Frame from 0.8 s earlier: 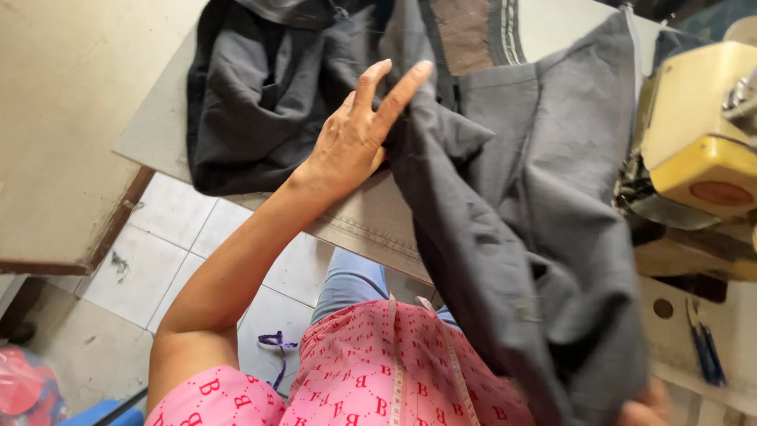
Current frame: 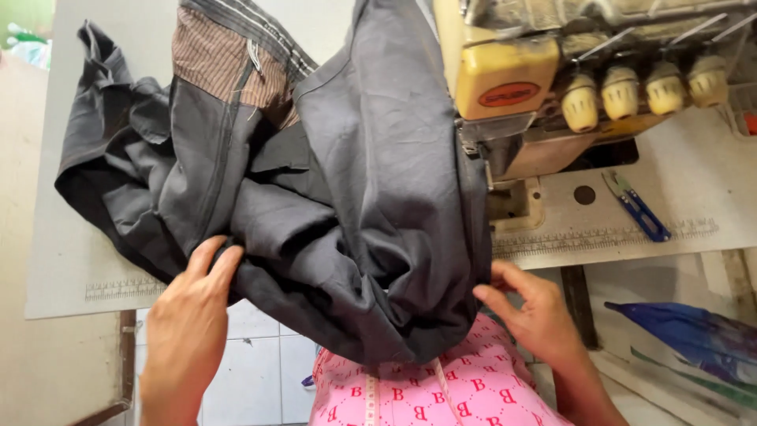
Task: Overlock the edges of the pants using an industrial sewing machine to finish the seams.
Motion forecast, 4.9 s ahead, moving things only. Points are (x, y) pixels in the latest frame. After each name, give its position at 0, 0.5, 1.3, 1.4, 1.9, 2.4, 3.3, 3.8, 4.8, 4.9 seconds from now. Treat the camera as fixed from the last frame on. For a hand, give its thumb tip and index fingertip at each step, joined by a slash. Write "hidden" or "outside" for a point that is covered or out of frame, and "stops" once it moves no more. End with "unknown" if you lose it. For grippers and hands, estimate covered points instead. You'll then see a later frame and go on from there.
dark gray pants: (313, 195) (326, 185) (318, 186) (318, 186) (317, 180) (310, 174) (288, 169) (283, 168) (257, 168) (256, 163)
left hand: (216, 283)/(240, 247) (393, 209)/(400, 134) (436, 198)/(459, 155) (430, 198)/(458, 153) (414, 173)/(449, 123) (413, 137)/(440, 89) (401, 84)/(419, 44) (389, 71)/(398, 26) (348, 38)/(348, 39) (343, 38)/(340, 37)
right hand: (479, 291)/(492, 281) (466, 267)/(474, 259) (470, 280)/(487, 295) (469, 278)/(488, 295) (467, 259)/(489, 276) (463, 242)/(482, 254) (452, 238)/(466, 250) (463, 243)/(484, 217) (426, 200)/(445, 131) (423, 197)/(443, 127)

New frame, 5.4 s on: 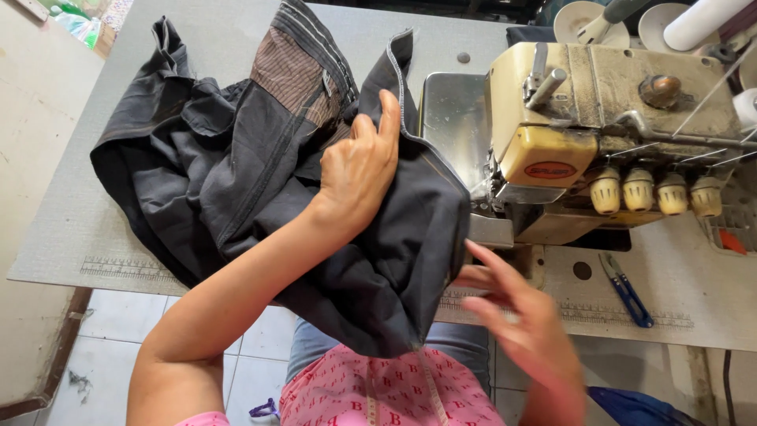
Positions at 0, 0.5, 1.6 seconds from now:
blue thread snips: (627, 291) (618, 278) hidden
left hand: (376, 127)/(385, 90) (476, 208)/(461, 181) (475, 215)/(470, 203)
right hand: (470, 300)/(477, 242) (636, 283)/(631, 273) (502, 220)/(502, 214)

